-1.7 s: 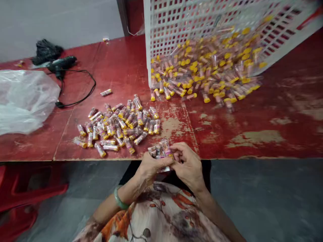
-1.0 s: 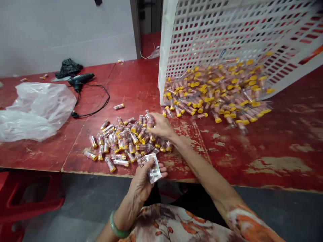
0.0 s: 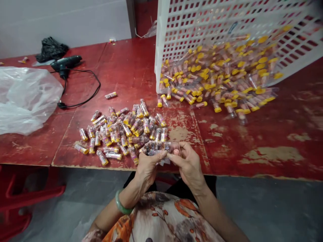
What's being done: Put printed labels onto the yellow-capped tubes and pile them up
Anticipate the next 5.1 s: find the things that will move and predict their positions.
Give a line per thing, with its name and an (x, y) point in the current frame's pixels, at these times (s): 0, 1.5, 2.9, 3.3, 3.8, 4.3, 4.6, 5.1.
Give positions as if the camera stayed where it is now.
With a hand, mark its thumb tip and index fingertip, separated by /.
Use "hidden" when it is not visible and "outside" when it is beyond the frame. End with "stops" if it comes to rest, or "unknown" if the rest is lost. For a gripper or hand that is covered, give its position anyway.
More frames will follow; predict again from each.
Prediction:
stack of printed labels: (154, 149) (159, 158) (161, 158) (160, 158) (158, 160) (163, 165) (160, 163) (163, 166)
yellow-capped tube: (175, 149) (186, 175) (177, 165) (175, 165) (172, 163) (177, 163) (175, 162) (179, 170)
left hand: (168, 152)/(162, 145) (173, 155)/(167, 154) (177, 162)/(171, 157) (174, 162)/(169, 155) (174, 164)/(168, 156) (183, 175)/(176, 164) (176, 169)/(172, 161) (180, 175)/(177, 163)
right hand: (169, 155)/(174, 150) (183, 177)/(185, 172) (175, 176)/(178, 170) (185, 180)/(183, 171) (183, 179)/(181, 173) (187, 176)/(185, 170) (183, 176)/(189, 162) (177, 182)/(182, 156)

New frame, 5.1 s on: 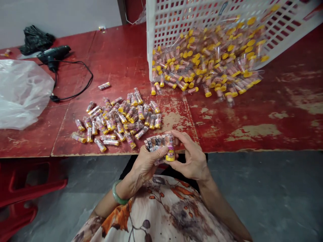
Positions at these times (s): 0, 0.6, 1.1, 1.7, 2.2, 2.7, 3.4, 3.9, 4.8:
stack of printed labels: (155, 143) (152, 142) (148, 145) (132, 143) (119, 139) (127, 139) (132, 140) stops
yellow-capped tube: (170, 147) (166, 144) (162, 145) (147, 125) (129, 99) hidden hidden hidden hidden
yellow-capped tube: hidden hidden hidden hidden hidden (159, 89) (156, 145) (160, 143) (165, 148)
left hand: (169, 148)/(168, 141) (166, 149)/(163, 138) (162, 150)/(160, 140) (136, 135)/(141, 135) (121, 135)/(127, 139) (131, 135)/(127, 129) (140, 137)/(138, 132) (138, 137)/(137, 133) (140, 135)/(140, 135)
right hand: (168, 156)/(172, 132) (170, 154)/(170, 135) (167, 155)/(165, 138) (152, 130)/(147, 112) (128, 93)/(127, 88) (156, 91)/(157, 88) (145, 138)/(147, 139) (145, 139)/(148, 140) (165, 153)/(167, 146)

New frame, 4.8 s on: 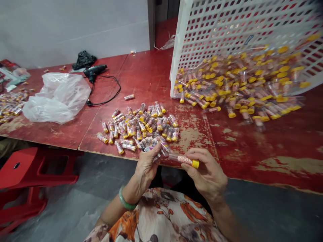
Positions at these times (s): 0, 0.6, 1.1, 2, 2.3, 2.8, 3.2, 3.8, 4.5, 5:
stack of printed labels: (151, 145) (150, 146) (152, 147) (155, 148) (152, 147) (138, 141) (132, 139) (140, 141) (158, 147) (152, 145)
yellow-capped tube: (184, 160) (172, 157) (167, 150) (168, 151) (164, 147) (141, 101) (149, 111) hidden hidden hidden
yellow-capped tube: hidden hidden hidden hidden hidden hidden hidden (171, 105) (175, 157) (180, 212)
left hand: (161, 143)/(159, 143) (160, 146)/(159, 146) (166, 151)/(163, 147) (169, 154)/(166, 146) (164, 149)/(161, 146) (142, 136)/(145, 138) (139, 137)/(137, 135) (147, 139)/(145, 138) (167, 146)/(165, 143) (162, 145)/(158, 141)
right hand: (184, 164)/(188, 158) (169, 162)/(176, 157) (173, 158)/(172, 151) (176, 160)/(171, 155) (171, 156)/(165, 152) (142, 101)/(143, 106) (150, 100)/(151, 100) (168, 105)/(168, 103) (170, 152)/(172, 154) (180, 206)/(177, 205)

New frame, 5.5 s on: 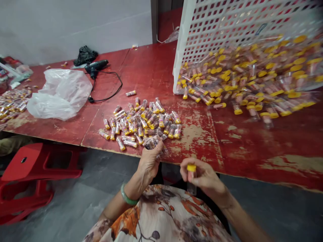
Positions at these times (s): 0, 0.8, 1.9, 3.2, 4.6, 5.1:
stack of printed labels: (153, 143) (159, 145) (163, 153) (157, 148) (155, 139) (161, 143)
yellow-capped tube: (192, 179) (185, 155) (176, 154) (170, 150) hidden hidden
yellow-capped tube: hidden hidden hidden hidden (202, 91) (180, 157)
left hand: (164, 141)/(159, 138) (165, 137)/(166, 141) (178, 156)/(174, 151) (169, 148)/(169, 141) (165, 140)/(160, 138) (175, 144)/(169, 142)
right hand: (190, 181)/(181, 171) (185, 159)/(189, 153) (184, 165)/(181, 159) (166, 159)/(166, 138) (198, 95)/(198, 92) (174, 150)/(174, 153)

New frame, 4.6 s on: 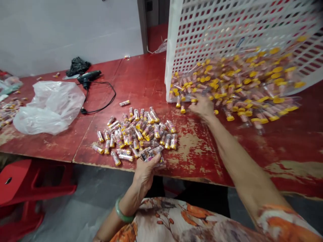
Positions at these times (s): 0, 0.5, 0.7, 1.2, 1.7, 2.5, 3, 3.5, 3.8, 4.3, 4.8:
stack of printed labels: (151, 154) (158, 158) (156, 158) (154, 160) (154, 162) (151, 160) (151, 161) (149, 160) (151, 162) (153, 164) (153, 164)
yellow-capped tube: (195, 100) (178, 172) (179, 170) (187, 171) (186, 175) (182, 171) (179, 173) (182, 172) (184, 174) (181, 177) (180, 174)
left hand: (162, 155)/(156, 151) (172, 159)/(166, 156) (170, 159)/(164, 153) (160, 155)/(158, 154) (159, 156)/(157, 155) (159, 156)/(157, 152) (161, 158)/(160, 157) (158, 157)/(157, 155) (159, 157)/(158, 157) (160, 158)/(162, 160) (162, 160)/(162, 162)
right hand: (191, 104)/(191, 101) (172, 165)/(172, 168) (176, 162)/(176, 166) (189, 174)/(189, 170) (190, 179)/(190, 174) (183, 177)/(185, 173) (180, 177)/(183, 173) (182, 177)/(186, 173) (185, 179)/(189, 174) (180, 181)/(183, 179) (182, 182)/(183, 180)

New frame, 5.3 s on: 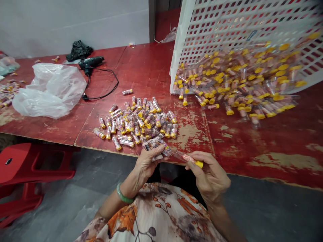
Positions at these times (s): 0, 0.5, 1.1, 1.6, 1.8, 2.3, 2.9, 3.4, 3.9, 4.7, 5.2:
stack of printed labels: (154, 147) (157, 149) (153, 149) (155, 150) (156, 149) (162, 151) (161, 151) (163, 150) (188, 153) (178, 146) (172, 146)
yellow-capped tube: (189, 159) (188, 161) (179, 162) (181, 161) (176, 160) (173, 154) (172, 154) (172, 153) (196, 156) (190, 148) (183, 146)
left hand: (164, 146)/(162, 143) (163, 146)/(164, 148) (162, 145)/(163, 147) (166, 149)/(166, 150) (165, 148)/(164, 148) (175, 157)/(173, 152) (175, 158)/(172, 154) (178, 157)/(171, 151) (208, 165)/(199, 157) (194, 152)/(188, 149) (188, 150)/(183, 147)
right hand: (190, 164)/(193, 159) (189, 165)/(194, 161) (182, 170)/(178, 170) (183, 167)/(185, 164) (175, 164)/(181, 160) (175, 162)/(178, 153) (179, 163)/(174, 155) (180, 164)/(172, 155) (200, 171)/(197, 162) (199, 160)/(197, 153) (194, 157)/(190, 151)

